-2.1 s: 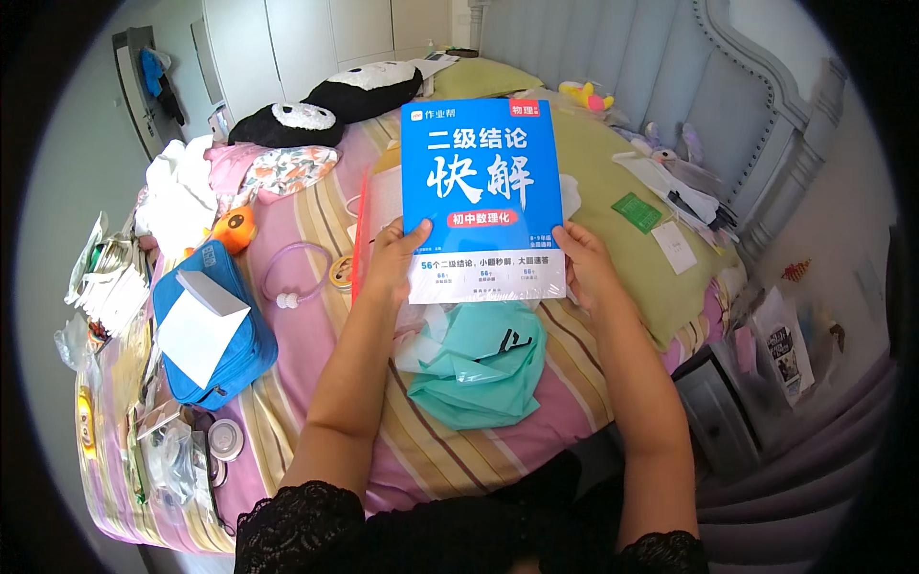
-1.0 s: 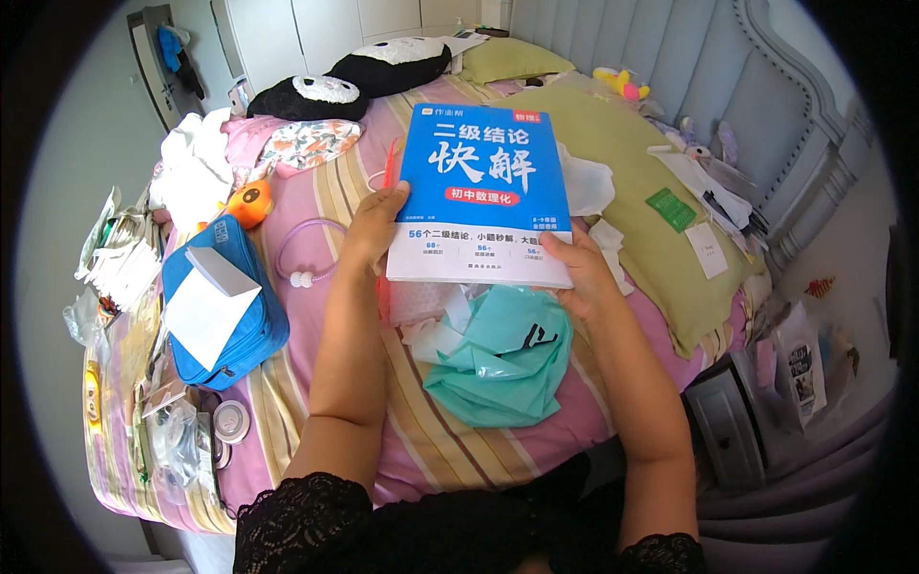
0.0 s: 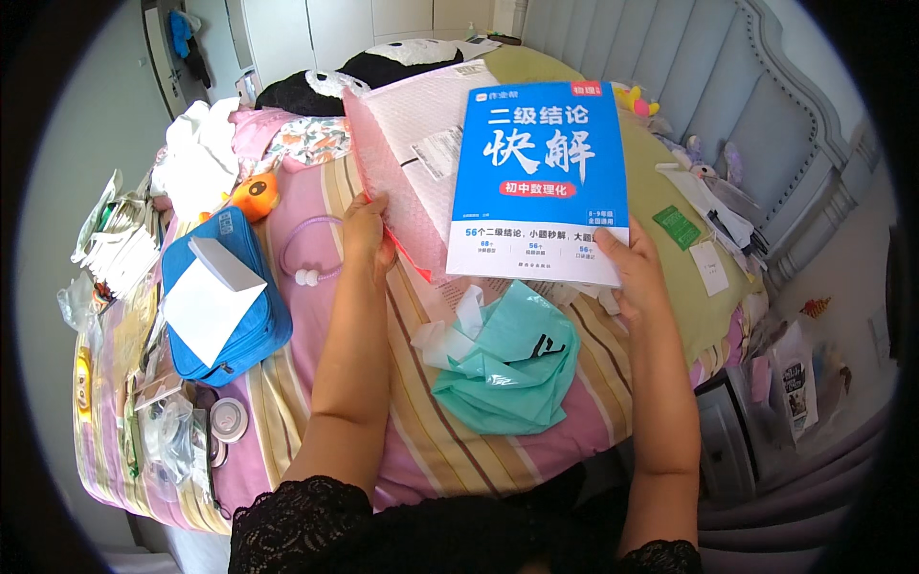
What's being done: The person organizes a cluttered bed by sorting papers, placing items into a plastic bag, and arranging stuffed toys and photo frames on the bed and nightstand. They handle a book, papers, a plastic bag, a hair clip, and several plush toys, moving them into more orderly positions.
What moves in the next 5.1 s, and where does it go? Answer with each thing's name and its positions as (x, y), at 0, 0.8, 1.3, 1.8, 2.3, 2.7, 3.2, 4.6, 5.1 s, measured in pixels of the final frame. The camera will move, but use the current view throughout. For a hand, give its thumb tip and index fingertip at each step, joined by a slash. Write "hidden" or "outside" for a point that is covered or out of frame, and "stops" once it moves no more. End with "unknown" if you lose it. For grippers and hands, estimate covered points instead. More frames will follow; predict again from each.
blue study book: (538, 179) (487, 213) (472, 45) (445, 108) stops
bubble pouch with red zipper: (416, 165) (492, 310) (450, 60) (434, 121) stops
white plastic bag: (623, 203) (623, 203) (623, 203) (624, 179) (706, 212) (570, 191) (481, 235) (349, 225) (336, 228)
printed worksheet with two photos: (574, 277) (574, 277) (574, 277) (543, 234) (571, 256) (571, 267) (537, 298) (508, 143) (450, 239)
left hand: (384, 192)/(393, 185) (442, 217)/(445, 202) (426, 38)/(426, 52) (501, 161)/(475, 152) (508, 149)/(511, 155) (391, 159)/(401, 164) (400, 265)/(375, 279) (354, 252)/(338, 238) (383, 256)/(349, 234)
right hand: (599, 230)/(595, 212) (581, 269)/(586, 261) (589, 292)/(608, 275) (580, 293)/(601, 270) (613, 298)/(613, 295) (583, 316)/(569, 334) (598, 292)/(596, 292) (542, 209)/(544, 199) (526, 253)/(543, 245)

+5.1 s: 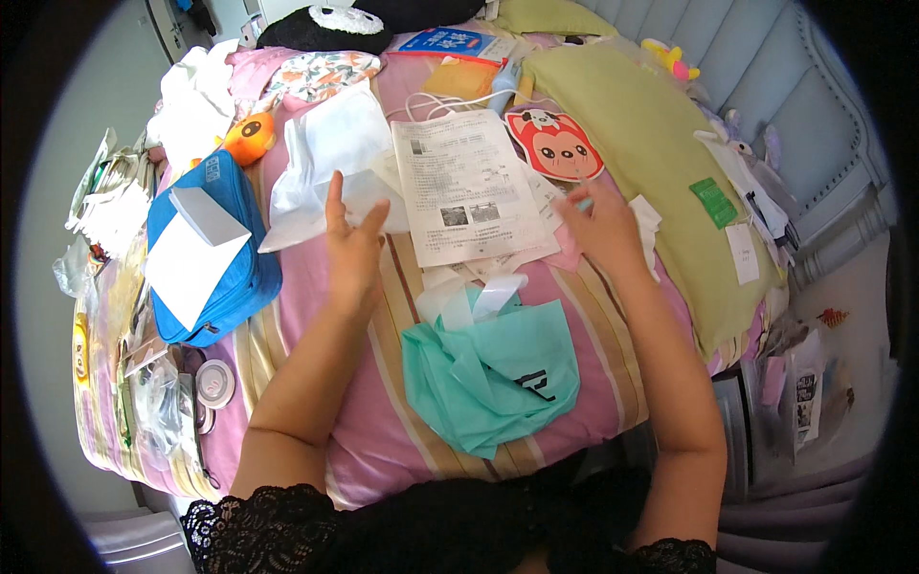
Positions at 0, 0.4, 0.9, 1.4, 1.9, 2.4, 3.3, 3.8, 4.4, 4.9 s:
printed worksheet with two photos: (467, 187) (457, 195) (464, 98) (447, 128) (280, 108) (437, 129) (364, 107) (432, 137) (434, 130) (442, 190)
printed worksheets with map: (481, 264) (468, 271) (469, 218) (470, 274) (318, 204) (468, 251) (400, 194) (468, 246) (471, 241) (453, 289)
mint green plastic bag: (488, 373) (488, 373) (488, 373) (488, 373) (463, 337) (350, 239) stops
white card: (742, 253) (742, 253) (742, 253) (742, 253) (742, 253) (742, 253) (742, 253) (735, 238) (615, 194) (531, 236)
green packet: (714, 202) (714, 202) (714, 202) (714, 202) (714, 202) (714, 202) (714, 202) (714, 202) (714, 202) (718, 184)
left hand: (387, 202)/(349, 176) (435, 239)/(423, 209) (400, 203)/(382, 159) (402, 204)/(406, 184) (300, 185)/(325, 163) (405, 206)/(417, 196) (364, 208)/(392, 192) (404, 214)/(425, 210) (406, 212)/(423, 207) (397, 212)/(390, 196)
right hand: (553, 210)/(572, 202) (508, 209)/(532, 171) (536, 123)/(542, 111) (498, 188)/(495, 159) (486, 320)/(507, 262) (505, 258)/(514, 220) (545, 201)/(566, 182) (722, 240)/(747, 223) (625, 182)/(608, 184) (718, 199)/(721, 187)

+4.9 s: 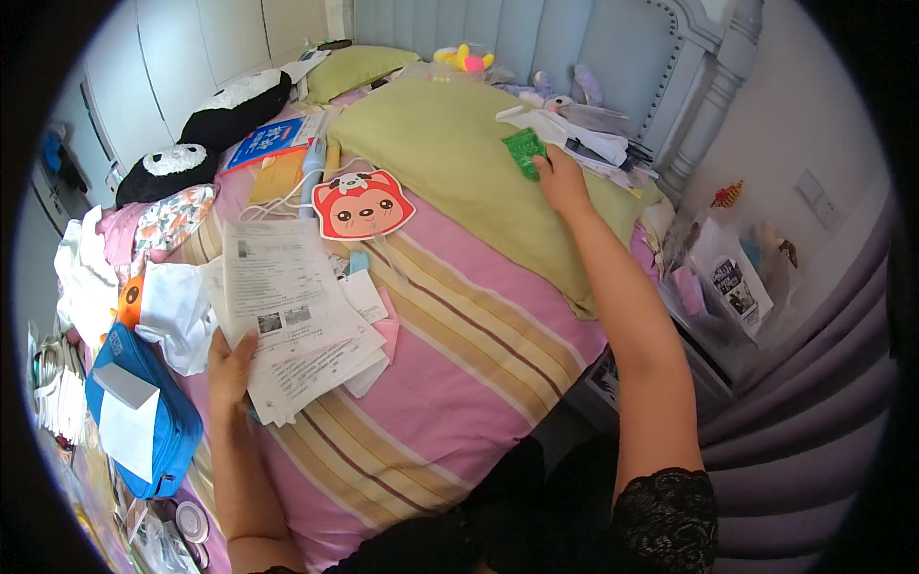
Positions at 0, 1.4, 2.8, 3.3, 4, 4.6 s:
printed worksheets with map: (316, 373) (290, 373) stops
translucent bag of waste paper: (729, 276) (729, 276) (729, 276) (730, 272) (758, 5) (221, 70)
green packet: (524, 152) (399, 274) stops
left hand: (247, 330)/(241, 317) (535, 327)/(519, 269) (505, 349)/(488, 301) (714, 288)/(705, 284) outside unknown
right hand: (529, 165)/(529, 153) (583, 173)/(592, 147) (779, 308)/(804, 292) (768, 308)/(764, 315) (813, 88)/(813, 97) (404, 179)/(413, 191)

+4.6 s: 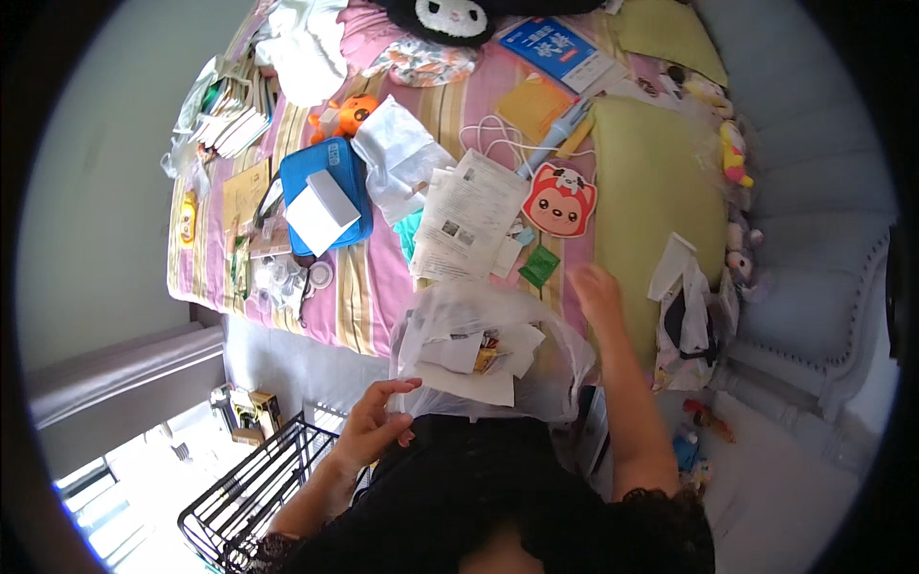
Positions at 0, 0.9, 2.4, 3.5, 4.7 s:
printed worksheet with two photos: (474, 212) (478, 134) (349, 251) (478, 177) (509, 203)
printed worksheets with map: (452, 264) (463, 242) (182, 185) (253, 272) (210, 267)
translucent bag of waste paper: (485, 356) (419, 361) (208, 493) stops
left hand: (410, 418)/(410, 386) (363, 363)/(364, 340) (216, 221)/(244, 195) (213, 237)/(240, 216) (170, 238)/(202, 210)
right hand: (569, 279)/(573, 276) (524, 170)/(530, 159) (398, 161)/(406, 156) (622, 181)/(610, 155) (659, 196)/(646, 172)

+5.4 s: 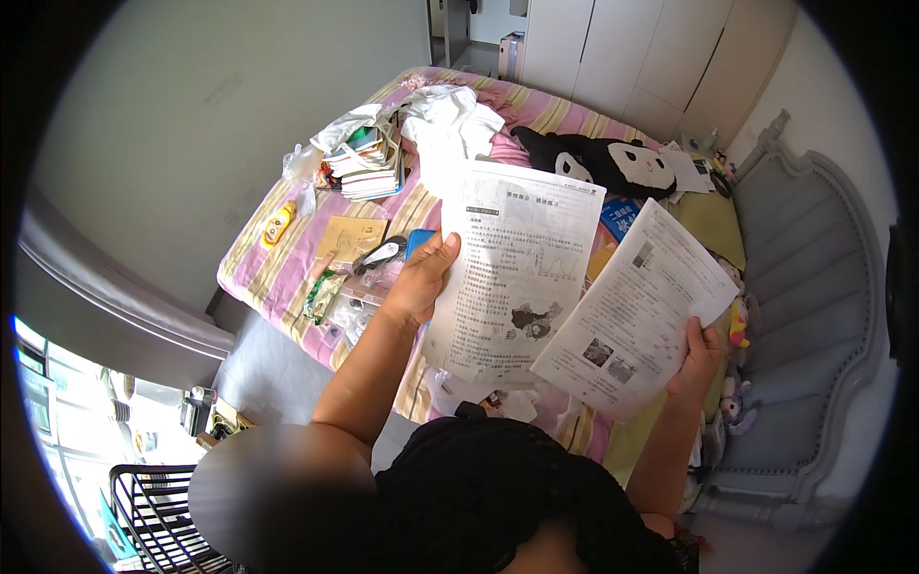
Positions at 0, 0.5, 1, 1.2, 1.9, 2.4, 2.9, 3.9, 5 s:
printed worksheet with two photos: (636, 311) (534, 316) (559, 344) (578, 329) (495, 399) (476, 382) (504, 369) (508, 361) (497, 354)
printed worksheets with map: (513, 273) (493, 375) (586, 300) (560, 331) (469, 423) (454, 403) (483, 390) (486, 382) (485, 378)
translucent bag of waste paper: (495, 399) (495, 399) (495, 399) (498, 382) (524, 378) (474, 386) (506, 377) stops
crumpled white paper strip: hidden hidden hidden hidden (553, 353) (537, 371) (553, 384) (589, 397) hidden
green packet: (584, 388) (584, 388) (584, 388) (584, 388) (584, 388) (584, 388) (584, 388) (584, 388) (574, 410)
light blue cloth strip: hidden hidden hidden hidden (579, 350) hidden hidden (593, 378) (547, 363)
left hand: (454, 233)/(481, 232) (509, 265)/(524, 274) (498, 314)/(486, 292) (471, 361)/(443, 325) (458, 373)/(462, 377) (401, 375)/(405, 376) (442, 364)/(445, 363) (455, 354)/(456, 351) (449, 339)/(448, 340)
right hand: (696, 319)/(691, 308) (583, 301)/(571, 294) (594, 338)/(600, 328) (609, 340)/(609, 330) (501, 397)/(507, 379) (541, 365)/(563, 355) (560, 372)/(562, 366) (603, 380)/(605, 378) (567, 412)/(571, 408)

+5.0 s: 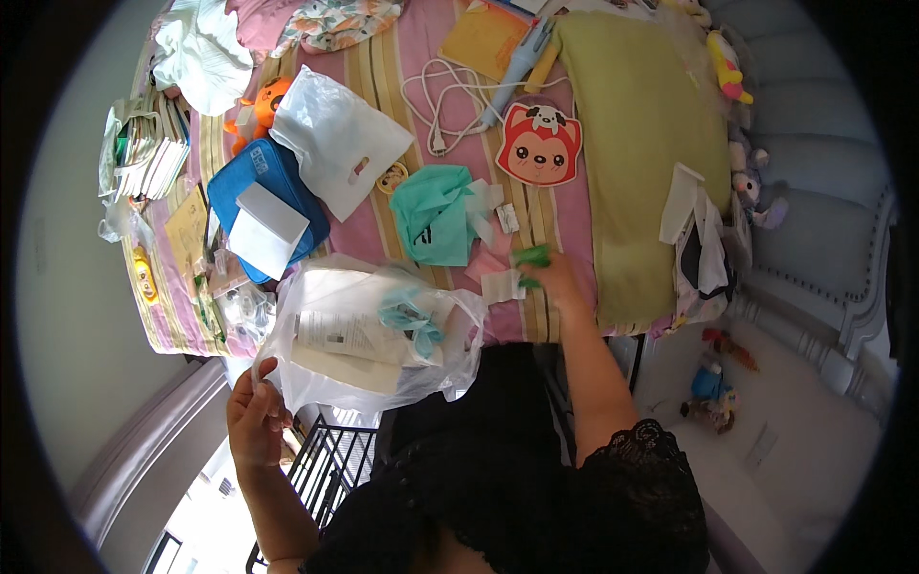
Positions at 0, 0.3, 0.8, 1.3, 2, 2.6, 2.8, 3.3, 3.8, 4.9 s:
printed worksheet with two photos: (347, 319) (347, 316) (346, 319) (339, 350) (379, 359) (358, 348) (351, 345) (343, 327) (336, 297) (285, 310)
printed worksheets with map: (349, 372) (352, 372) (352, 374) (345, 404) (394, 392) (389, 394) (369, 387) (359, 383) (354, 365) hidden
mint green plastic bag: (434, 214) (434, 214) (434, 214) (500, 236) (429, 244) (372, 303) (373, 253) (350, 70) (349, 108) (349, 108)
translucent bag of waste paper: (376, 333) (378, 333) (378, 336) (355, 366) (391, 368) (384, 362) (380, 355) (363, 342) (363, 323) (284, 343)
green packet: (533, 260) (498, 296) (488, 229) (571, 247) (504, 295) (419, 354) (386, 376) (371, 366) (366, 347) (283, 350)
pink paper piece: (485, 264) (485, 264) (480, 220) (571, 223) (496, 290) (364, 403) (349, 398) (313, 375) (289, 334) (247, 357)
light blue cloth strip: (412, 317) (414, 318) (410, 322) (381, 365) (410, 345) (432, 329) (439, 324) (411, 321) hidden (326, 351)
small round yellow tin: (392, 178) (392, 178) (392, 178) (392, 178) (392, 178) (392, 178) (392, 178) (392, 178) hidden (420, 199)
left hand: (263, 382)/(273, 362) (266, 382)/(276, 362) (272, 385)/(282, 366) (296, 407)/(308, 371) (310, 373)/(334, 343) (314, 368)/(329, 330) (299, 370)/(310, 336) (297, 382)/(308, 352) (314, 402)/(327, 373) (287, 318)/(218, 297)
right hand: (525, 263)/(529, 253) (493, 303)/(500, 286) (488, 242)/(502, 225) (549, 252)/(558, 242) (407, 310)/(406, 279) (411, 280)/(409, 228) (419, 202)/(417, 179) (407, 56)/(407, 61) (380, 171)/(394, 171) (424, 220)/(430, 179)

